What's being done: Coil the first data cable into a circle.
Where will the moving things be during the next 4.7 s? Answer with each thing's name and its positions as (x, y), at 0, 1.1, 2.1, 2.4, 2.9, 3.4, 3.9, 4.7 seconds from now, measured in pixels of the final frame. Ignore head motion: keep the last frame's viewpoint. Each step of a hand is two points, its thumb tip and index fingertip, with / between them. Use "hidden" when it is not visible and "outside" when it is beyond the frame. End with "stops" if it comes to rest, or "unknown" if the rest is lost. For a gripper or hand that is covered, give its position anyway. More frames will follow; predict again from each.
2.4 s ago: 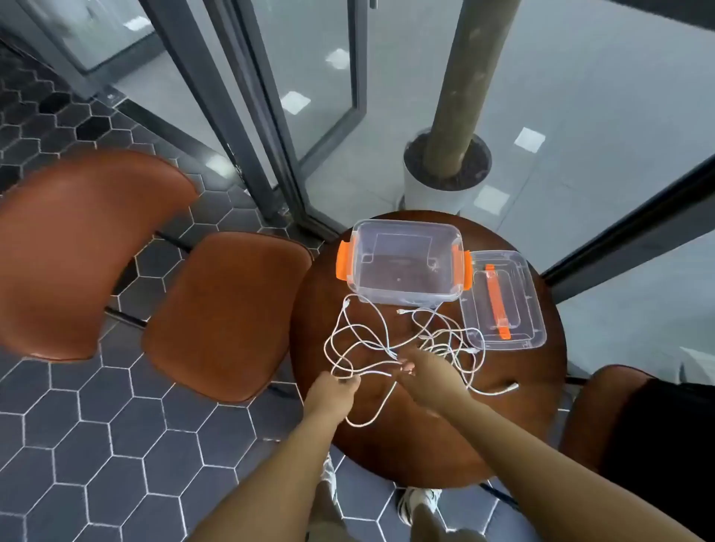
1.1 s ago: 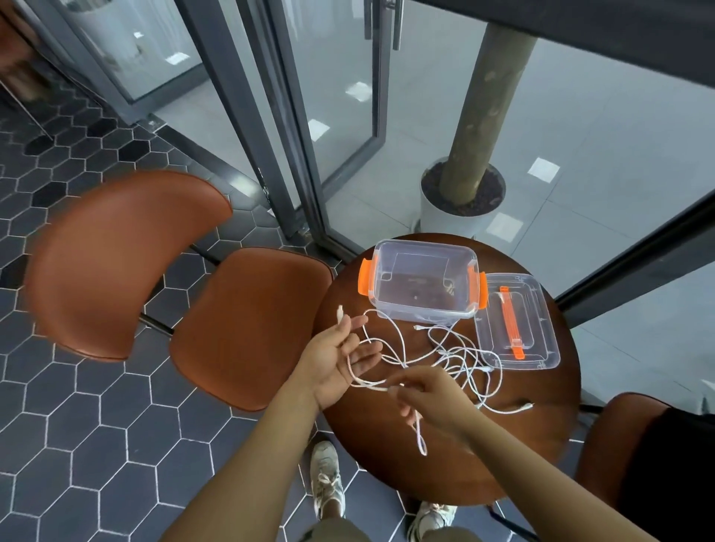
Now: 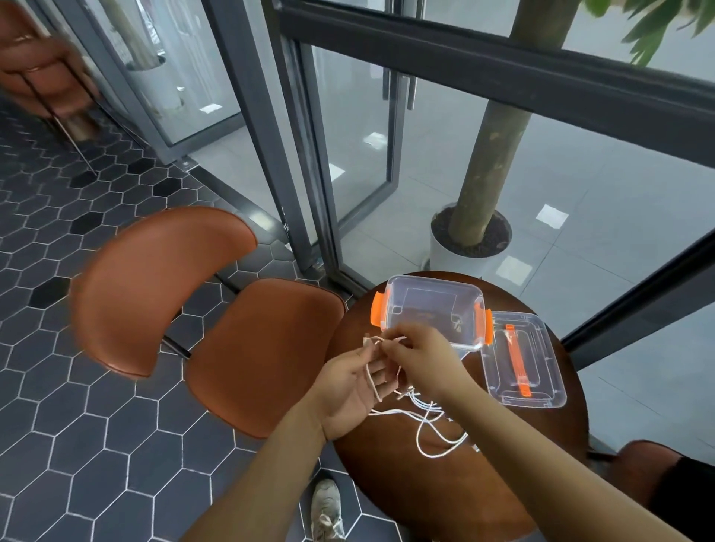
white data cable: (375, 378) (372, 370) (360, 351) (353, 351) (373, 377) (369, 345) (366, 342) (385, 354)
left hand: (373, 342)/(403, 349) (391, 335)/(418, 355) (350, 313)/(365, 318) (337, 306)/(365, 309) (389, 339)/(416, 357) (360, 314)/(391, 314) (350, 297)/(375, 304) (396, 336)/(417, 348)
right hand: (386, 341)/(383, 344) (403, 334)/(418, 348) (383, 377)/(376, 366) (389, 402)/(390, 407) (394, 314)/(404, 326) (375, 342)/(372, 342) (396, 375)/(394, 384) (401, 309)/(397, 316)

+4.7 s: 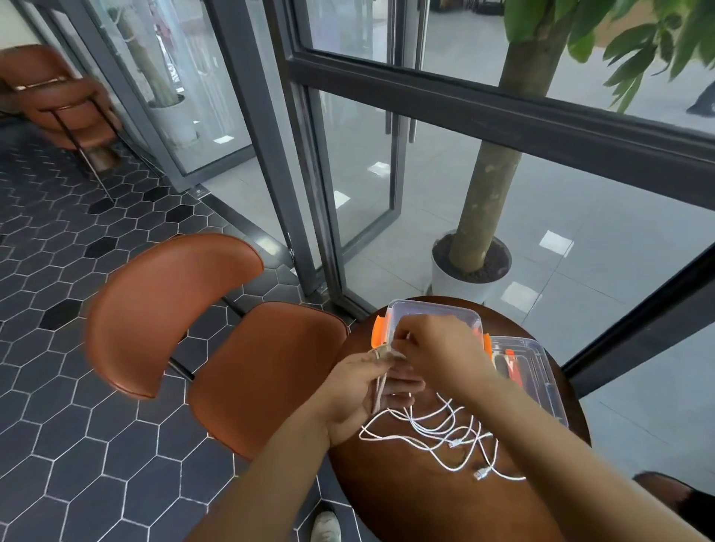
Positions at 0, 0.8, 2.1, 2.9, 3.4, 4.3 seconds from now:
white data cable: (382, 374) (390, 376) (384, 342) (387, 338) (409, 346) (408, 364)
left hand: (392, 357)/(412, 369) (400, 367)/(419, 361) (388, 320)/(393, 335) (373, 336)/(382, 340) (394, 344)/(405, 343) (392, 360)/(395, 366)
right hand: (397, 332)/(393, 338) (402, 367)/(411, 376) (399, 354)/(393, 358) (413, 372)/(414, 376) (444, 362)/(440, 350) (422, 372)/(426, 361)

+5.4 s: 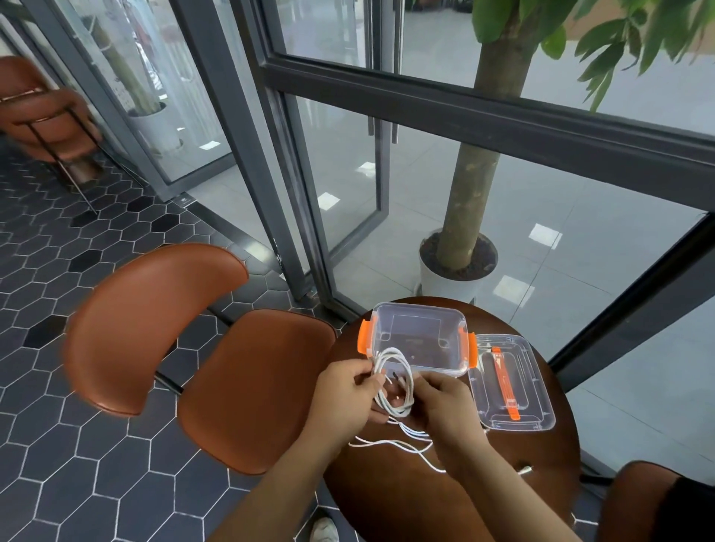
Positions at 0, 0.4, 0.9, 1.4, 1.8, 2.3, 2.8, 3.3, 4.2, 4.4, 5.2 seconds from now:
white data cable: (393, 382) (389, 376) (393, 379) (387, 386) (387, 382) (379, 398) (366, 396) (358, 393) (366, 406) (368, 413) (379, 405)
left hand: (376, 376)/(388, 377) (374, 372)/(381, 376) (382, 388)/(392, 389) (371, 389)/(381, 385) (372, 385)/(386, 381) (366, 398)/(378, 395) (352, 400)/(361, 395) (345, 396)/(350, 397) (352, 405)/(367, 408) (350, 406)/(347, 421) (374, 391)/(370, 411)
right hand: (411, 369)/(391, 383) (402, 382)/(401, 364) (401, 371)/(404, 363) (386, 390)/(394, 369) (398, 378)/(398, 374) (382, 401)/(387, 380) (378, 396)/(396, 388) (386, 404)/(391, 394) (375, 419)/(379, 406) (367, 429)/(370, 411) (381, 397)/(391, 387)

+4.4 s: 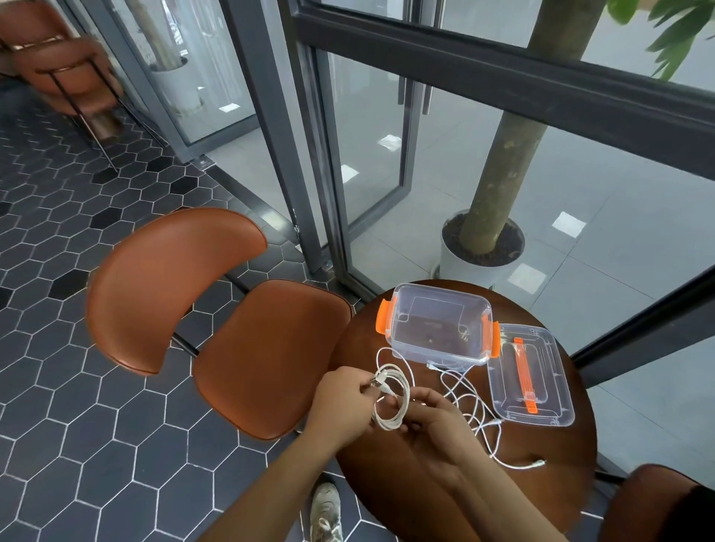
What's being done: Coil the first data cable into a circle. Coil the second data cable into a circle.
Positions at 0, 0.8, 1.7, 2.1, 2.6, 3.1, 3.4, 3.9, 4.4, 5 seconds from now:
white data cable: (390, 397) (402, 390) (398, 383) (398, 384) (374, 385) (342, 360) (347, 356) (356, 361) stops
white data cable: (391, 354) (391, 354) (391, 354) (391, 354) (391, 354) (391, 354) (391, 354) (391, 354) (391, 354) (395, 370)
left hand: (371, 388)/(366, 403) (398, 375)/(392, 395) (389, 373)/(403, 373) (390, 376)/(411, 365) (360, 394)/(372, 376) (328, 373)/(342, 361) (338, 366)/(344, 365) (346, 370)/(346, 359) (361, 403)/(361, 395) (364, 410)/(366, 400)
right hand: (389, 413)/(391, 395) (404, 382)/(414, 372) (406, 369)/(397, 368) (400, 373)/(397, 364) (379, 377)/(378, 374) (354, 357)/(352, 356) (363, 358)/(356, 354) (374, 362)/(369, 358) (406, 385)/(416, 382) (424, 398)/(422, 404)

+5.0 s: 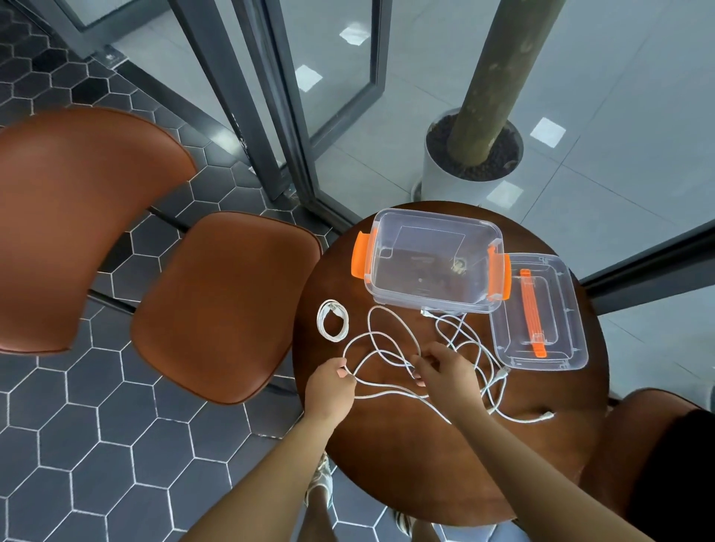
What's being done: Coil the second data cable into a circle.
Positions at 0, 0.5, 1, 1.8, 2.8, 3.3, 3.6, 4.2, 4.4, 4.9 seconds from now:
white data cable: (385, 355) (396, 354) (419, 367) (425, 363) (395, 381) (390, 364) (374, 337) (389, 384) (376, 389) (366, 344)
left hand: (342, 374)/(344, 360) (363, 311)/(383, 325) (361, 313)/(381, 319) (404, 297)/(437, 315) (415, 363)/(440, 395) (395, 348)/(414, 344) (371, 323)/(404, 315) (422, 396)/(452, 426) (414, 402)/(424, 418) (354, 341)/(376, 328)
right hand: (417, 357)/(415, 367) (409, 366)/(407, 366) (503, 399)/(510, 409) (444, 376)/(438, 388) (432, 378)/(448, 388) (414, 337)/(418, 337) (386, 398)/(396, 414) (422, 346)/(422, 340) (394, 325)/(415, 332) (416, 391)/(417, 395)

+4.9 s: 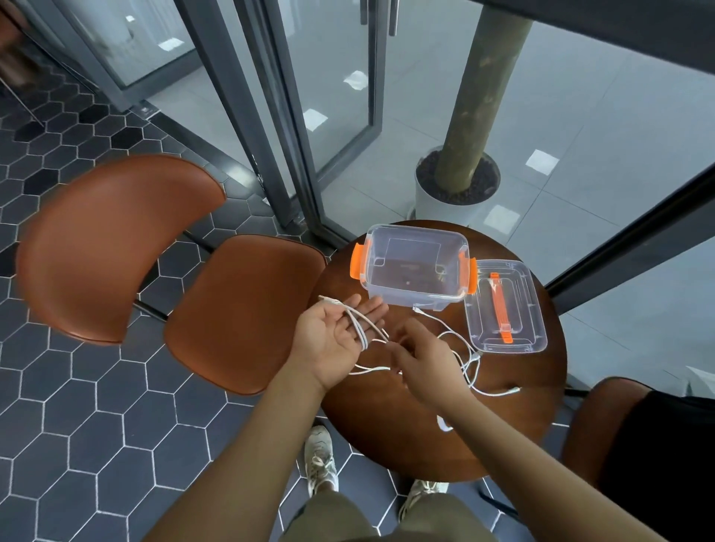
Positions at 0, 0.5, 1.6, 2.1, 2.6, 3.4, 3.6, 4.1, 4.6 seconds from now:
white data cable: (361, 325) (365, 347) (365, 330) (367, 339) (378, 360) (378, 326) (378, 331) (391, 340) (397, 338)
left hand: (348, 309)/(364, 300) (360, 309)/(372, 317) (353, 306)/(378, 305) (361, 306)/(376, 318) (392, 337)/(412, 360) (365, 295)/(379, 306) (365, 300)/(380, 312) (383, 314)/(386, 330) (400, 314)/(409, 329)
right hand: (392, 342)/(393, 345) (397, 362)/(403, 373) (389, 348)/(390, 350) (387, 381)/(396, 391) (391, 309)/(401, 324) (398, 336)/(389, 345) (402, 333)/(390, 346) (419, 327)/(391, 338) (408, 351)/(406, 340)

